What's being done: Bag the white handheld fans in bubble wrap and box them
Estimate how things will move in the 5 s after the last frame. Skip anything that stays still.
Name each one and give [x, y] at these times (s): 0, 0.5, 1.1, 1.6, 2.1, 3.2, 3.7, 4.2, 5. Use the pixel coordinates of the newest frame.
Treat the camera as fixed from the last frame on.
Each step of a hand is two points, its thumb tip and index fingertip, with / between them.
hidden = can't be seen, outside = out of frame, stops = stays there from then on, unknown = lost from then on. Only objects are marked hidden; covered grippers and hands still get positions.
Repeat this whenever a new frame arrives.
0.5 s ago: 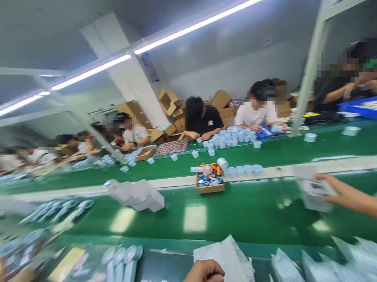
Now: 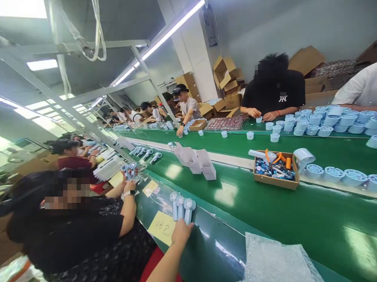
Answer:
white handheld fan: [217, 224] [293, 272] outside outside outside [214, 214] [211, 189] [224, 178] [315, 179]
small white product box: [206, 165] [206, 165] [206, 165] [206, 165] [206, 165] [206, 165] [220, 167] [246, 193] outside
bubble wrap bag: [277, 260] [277, 260] [274, 272] outside outside [212, 213] [211, 187] [226, 178] [338, 184]

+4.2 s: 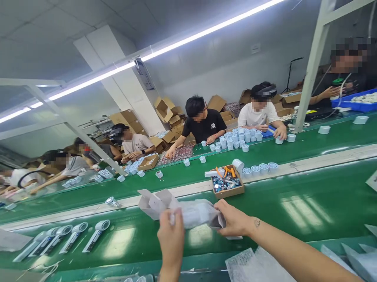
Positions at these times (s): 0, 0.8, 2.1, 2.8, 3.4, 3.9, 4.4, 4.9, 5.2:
white handheld fan: [194, 214] [275, 175] hidden hidden hidden hidden hidden hidden hidden
white handheld fan: outside outside outside [218, 274] outside outside outside outside outside
small white product box: [217, 219] [326, 191] outside stops
bubble wrap bag: [196, 214] [274, 175] hidden hidden hidden hidden hidden hidden hidden
bubble wrap bag: [253, 268] [253, 268] [253, 268] [253, 268] outside outside outside outside [260, 260]
left hand: [179, 212]/[176, 214] [258, 172]/[257, 173] [258, 234]/[259, 233] outside outside outside [284, 243]/outside [277, 272]/[272, 271] [293, 266]/[292, 263]
right hand: [223, 233]/[215, 213] [292, 199]/[285, 177] unknown

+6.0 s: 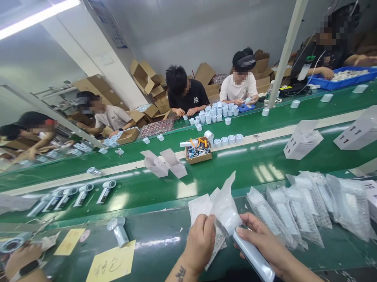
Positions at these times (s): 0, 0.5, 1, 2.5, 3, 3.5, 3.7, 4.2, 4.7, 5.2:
white handheld fan: [247, 247] [237, 259] [191, 204] hidden hidden hidden hidden hidden hidden hidden
white handheld fan: [118, 231] [118, 231] [118, 231] [118, 231] [164, 228] [228, 222] [262, 220] [255, 231] [255, 231] [235, 244]
bubble wrap bag: [226, 205] [223, 224] [207, 206] hidden hidden hidden hidden hidden hidden hidden
bubble wrap bag: hidden hidden hidden [191, 213] [191, 213] [191, 213] [204, 215] [215, 216] [208, 219] [208, 220]
left hand: [209, 223]/[215, 217] [231, 241]/[232, 247] [207, 220]/[204, 198] [148, 223]/[150, 228] unknown
right hand: [237, 228]/[236, 221] [236, 241]/[248, 253] [204, 210]/[213, 220] unknown

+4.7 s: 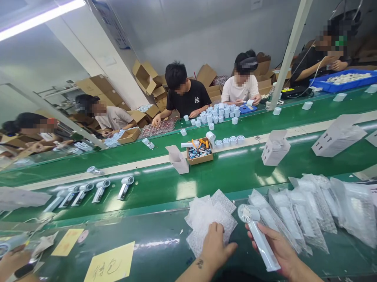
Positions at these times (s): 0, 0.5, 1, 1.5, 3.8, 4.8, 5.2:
white handheld fan: [257, 235] [237, 248] [233, 253] [236, 246] [166, 163] [260, 140] [269, 146]
small white product box: [178, 160] [178, 160] [178, 160] [178, 160] [186, 175] [259, 149] [266, 151]
bubble wrap bag: [209, 222] [209, 223] [205, 213] [205, 240] [170, 167] [260, 137] [266, 144]
few flat bubble wrap bags: hidden hidden hidden [210, 209] [210, 209] [210, 209] [216, 224]
left hand: [224, 238]/[221, 230] [218, 232]/[222, 236] [217, 249]/[225, 252] [223, 260]/[230, 266] [168, 172]/[167, 172] unknown
right hand: [251, 223]/[249, 227] [235, 241]/[228, 236] [228, 239]/[228, 230] [238, 239]/[233, 255] [184, 184]/[179, 171] [266, 151]/[264, 142] [273, 149]/[275, 140]

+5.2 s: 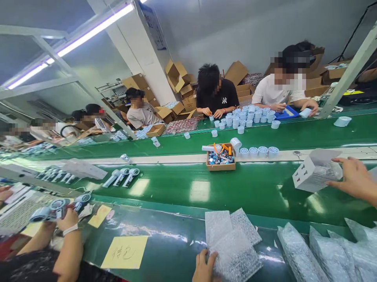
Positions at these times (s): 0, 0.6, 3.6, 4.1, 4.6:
small white product box: [314, 173] outside stops
few flat bubble wrap bags: [233, 244] [222, 250] hidden hidden hidden
left hand: [214, 275]/[216, 255] [208, 266]/[207, 255] unknown
right hand: [326, 173]/[333, 161] [235, 233]/[230, 232] unknown

